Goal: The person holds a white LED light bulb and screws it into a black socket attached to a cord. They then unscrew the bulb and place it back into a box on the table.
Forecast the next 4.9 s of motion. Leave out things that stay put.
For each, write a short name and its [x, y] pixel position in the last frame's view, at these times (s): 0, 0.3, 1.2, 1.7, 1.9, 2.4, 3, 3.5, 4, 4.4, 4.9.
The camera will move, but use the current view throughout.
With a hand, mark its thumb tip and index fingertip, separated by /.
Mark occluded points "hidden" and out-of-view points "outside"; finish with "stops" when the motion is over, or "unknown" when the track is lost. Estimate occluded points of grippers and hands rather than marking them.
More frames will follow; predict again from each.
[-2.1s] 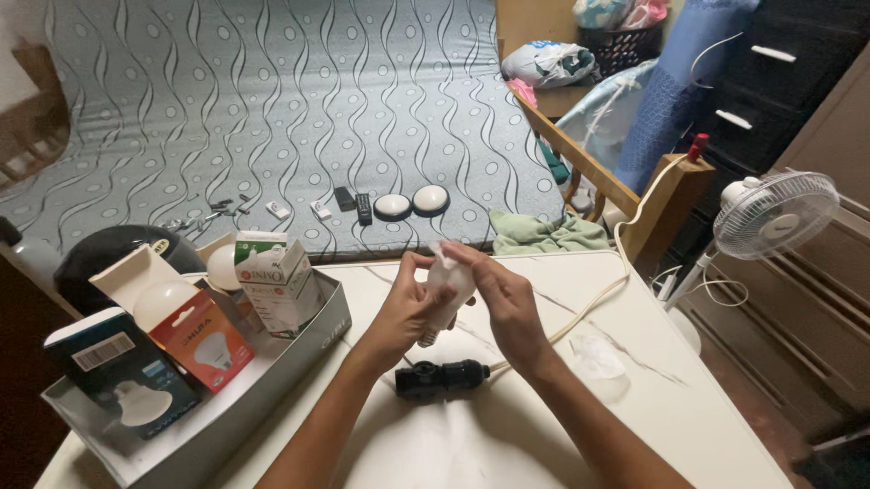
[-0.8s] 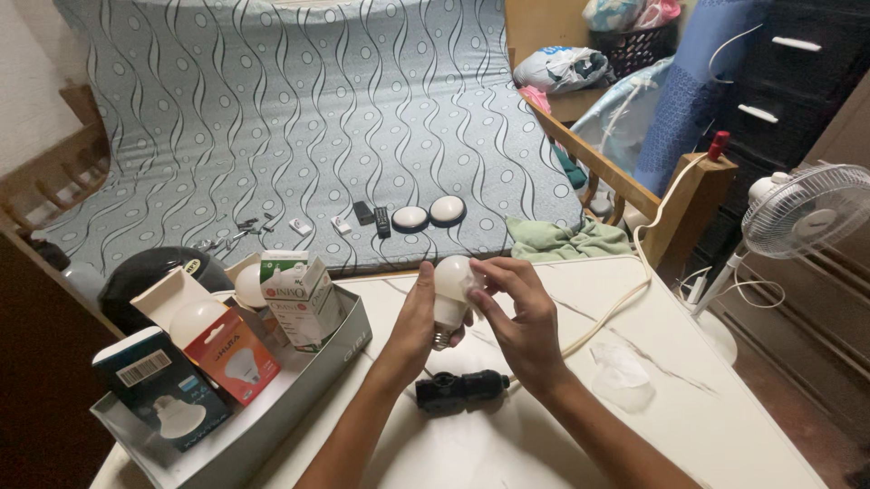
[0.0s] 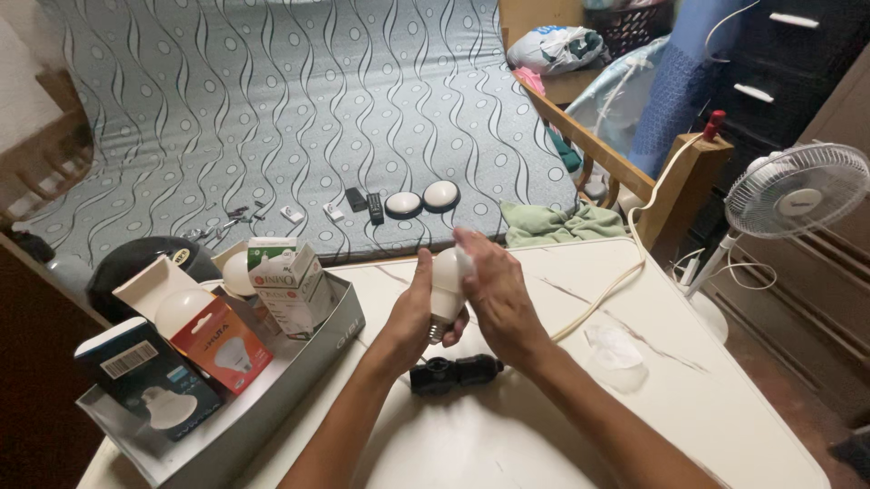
white LED light bulb: [447, 285] [446, 284] [431, 281] [425, 290] [434, 288] [439, 278] [425, 263] [431, 262] [437, 274] [441, 268] [465, 292]
small white tissue wipe: [464, 261] [468, 251] [453, 262] [431, 268] [440, 264] [457, 261] [412, 231] [409, 241] [448, 259] [466, 263] [470, 276]
left hand: [419, 252]/[464, 290] [412, 248]/[466, 286] [454, 271]/[448, 271] [415, 252]/[433, 262] [417, 257]/[417, 252] [456, 278]/[452, 250] [402, 244]/[416, 243] [409, 246]/[420, 240] [445, 277]/[434, 250] [444, 268]/[438, 254] [487, 309]/[464, 259]
right hand: [469, 277]/[458, 235] [474, 269]/[458, 241] [449, 295]/[452, 242] [482, 267]/[468, 240] [475, 269]/[464, 254] [486, 263]/[485, 266] [573, 428]/[554, 419] [520, 332]/[523, 327] [463, 276]/[445, 244] [477, 256]/[466, 250] [485, 252]/[455, 256]

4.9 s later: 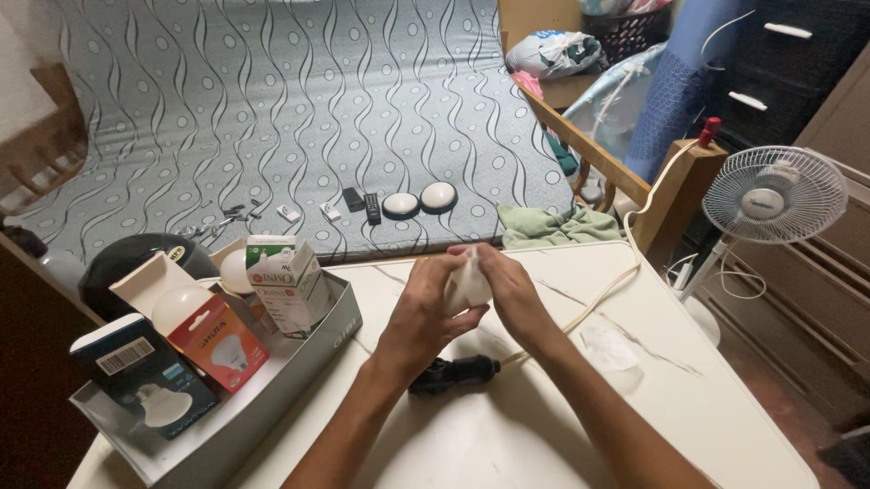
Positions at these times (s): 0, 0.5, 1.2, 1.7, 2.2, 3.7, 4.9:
white LED light bulb: [464, 289] [461, 266] [414, 248] [416, 248] [450, 262] [394, 227] [389, 226]
black bulb socket with cord: [454, 374] [454, 374] [454, 374] [454, 374] [454, 374] [476, 285] [462, 266]
small white tissue wipe: [469, 274] [479, 259] [449, 267] [441, 303] [473, 238] hidden hidden
left hand: [485, 307]/[463, 257] [434, 253]/[469, 280] [389, 246]/[427, 242] [426, 259]/[428, 252] [459, 275]/[447, 261] [412, 253]/[412, 237] [409, 248]/[414, 229]
right hand: [484, 251]/[454, 255] [484, 253]/[466, 224] [452, 272]/[451, 256] [450, 289]/[439, 295] [491, 248]/[485, 241] [486, 310]/[489, 288] [471, 280]/[467, 273]

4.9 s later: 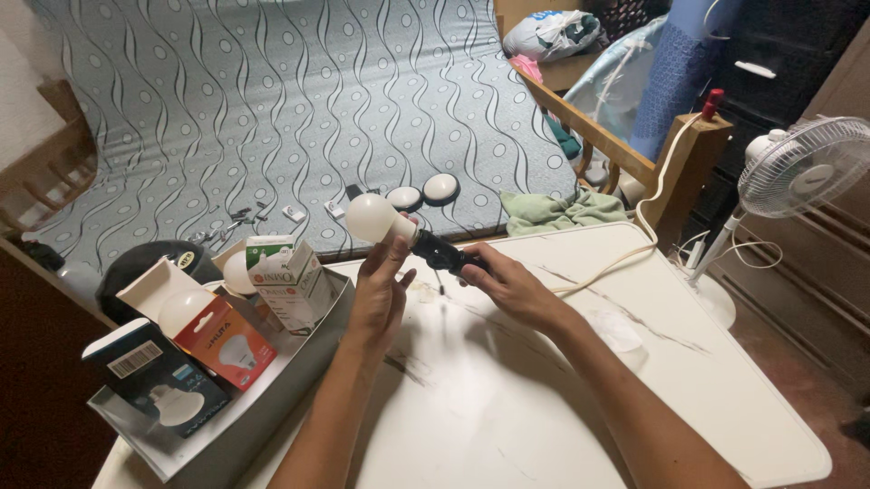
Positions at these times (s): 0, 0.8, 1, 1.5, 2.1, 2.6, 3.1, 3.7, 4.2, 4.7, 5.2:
white LED light bulb: [378, 221] [371, 225] [377, 213] [379, 213] [380, 213] [388, 208] [379, 203] [361, 196] [447, 196] [433, 194] [461, 212]
black bulb socket with cord: [449, 257] [436, 265] [438, 261] [436, 266] [436, 268] [435, 275] [431, 259] [408, 259] [435, 274] [432, 268] [454, 281]
small white tissue wipe: hidden hidden hidden hidden hidden hidden hidden [493, 235] [448, 220] [500, 285] [505, 261]
left hand: [398, 241]/[404, 222] [401, 236]/[394, 217] [392, 242]/[380, 215] [382, 245]/[387, 215] [395, 239]/[399, 224] [397, 241]/[406, 226] [450, 274]/[454, 255] [417, 253]/[435, 260] [447, 263]/[459, 273] [441, 257]/[451, 274] [467, 275]/[474, 290]
right hand: [462, 270]/[459, 263] [453, 275]/[444, 277] [455, 272]/[443, 276] [453, 273]/[440, 277] [456, 274]/[437, 281] [459, 276]/[431, 286] [455, 265]/[436, 264] [501, 226]/[500, 219] [446, 230]/[438, 223] [537, 212]/[535, 208] [511, 267]/[520, 259]

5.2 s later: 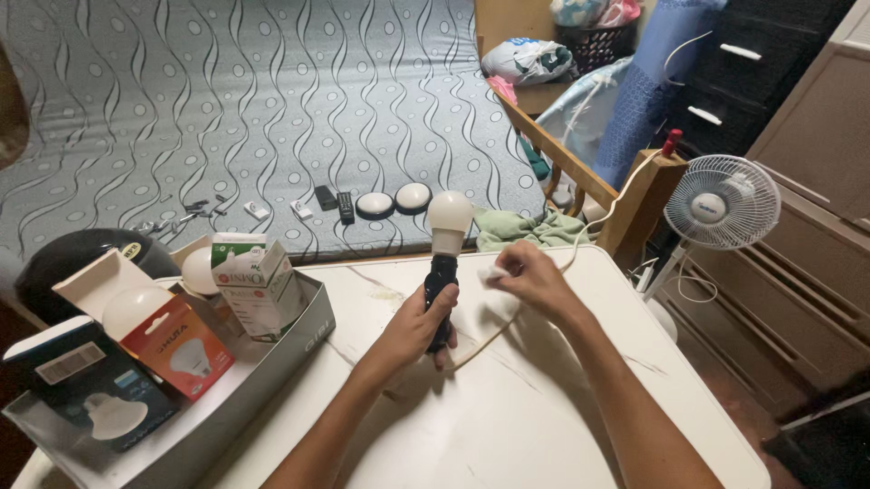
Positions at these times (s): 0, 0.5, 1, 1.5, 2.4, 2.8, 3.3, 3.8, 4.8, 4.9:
white LED light bulb: [449, 221] [441, 222] [453, 242] [449, 247] [441, 231] [449, 251] [449, 233] [448, 234] [415, 222] [409, 221]
small white tissue wipe: [491, 274] [498, 195] [424, 219] [404, 220] [468, 183] [409, 228] [482, 150] [478, 183] [482, 236] [481, 230]
left hand: [451, 286]/[455, 301] [457, 298]/[456, 302] [460, 304]/[459, 311] [460, 303]/[458, 308] [456, 301]/[453, 306] [458, 304]/[455, 309] [460, 304]/[455, 310] [459, 304]/[456, 308] [450, 293]/[448, 296] [446, 291]/[442, 292]
right hand: [490, 280]/[499, 273] [516, 169]/[495, 181] [429, 191]/[424, 212] [418, 190]/[417, 216] [482, 189]/[447, 192] [421, 200]/[422, 220] [486, 162]/[448, 158] [484, 192]/[452, 190] [497, 222]/[492, 225] [496, 214]/[496, 211]

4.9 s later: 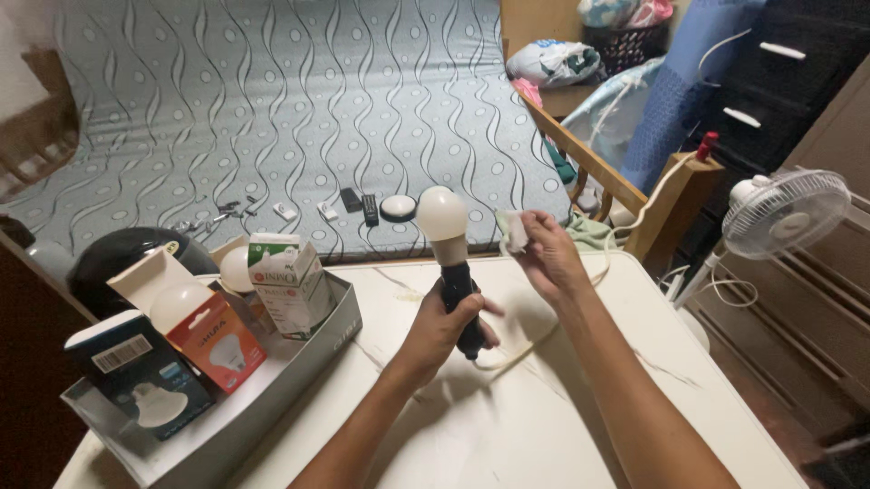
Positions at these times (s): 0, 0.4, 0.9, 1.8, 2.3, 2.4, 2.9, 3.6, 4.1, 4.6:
white LED light bulb: [443, 223] [417, 210] [437, 217] [415, 218] [418, 221] [432, 229] [448, 226] [462, 229] [462, 228] [447, 232]
black bulb socket with cord: [461, 300] [432, 286] [442, 295] [434, 291] [434, 292] [444, 301] [453, 301] [453, 301] [451, 295] [450, 310]
small white tissue wipe: [515, 234] [469, 237] [464, 230] [473, 282] [477, 263] [473, 260] [455, 254] [449, 260] [460, 242] [444, 266]
left hand: [479, 294]/[474, 294] [452, 268]/[449, 282] [455, 269]/[455, 292] [465, 288]/[463, 292] [460, 278]/[457, 308] [471, 285]/[464, 304] [479, 306]/[469, 312] [472, 313]/[465, 316] [470, 313]/[461, 315] [481, 308]/[472, 322]
right hand: [529, 218]/[528, 215] [486, 206]/[481, 208] [464, 208]/[462, 207] [476, 267]/[477, 259] [486, 264]/[485, 259] [489, 252]/[490, 244] [460, 259]/[457, 248] [464, 263]/[450, 250] [479, 248]/[458, 234] [465, 280]/[440, 253]

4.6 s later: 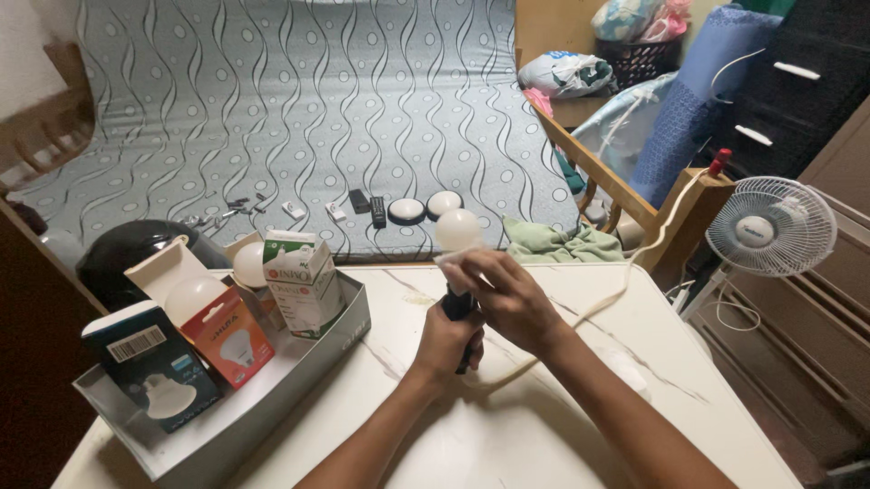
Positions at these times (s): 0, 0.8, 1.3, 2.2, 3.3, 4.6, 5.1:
white LED light bulb: [458, 235] [436, 217] [424, 204] [442, 227] [475, 242] [445, 221] [470, 233]
black bulb socket with cord: [458, 312] [443, 289] [423, 280] [446, 299] [462, 302] [443, 288] [454, 297]
small white tissue wipe: [455, 269] [458, 187] [427, 219] [463, 190] [458, 221] [462, 201] [457, 222]
left hand: [490, 312]/[480, 325] [466, 286]/[457, 302] [465, 271]/[455, 256] [474, 307]/[462, 314] [480, 318]/[470, 318] [469, 296]/[458, 301] [474, 308]/[466, 308]
right hand: [475, 283]/[451, 256] [447, 275]/[454, 199] [422, 291]/[432, 213] [526, 239]/[465, 208] [484, 235]/[455, 227] [492, 256]/[471, 204] [517, 173]/[456, 199]

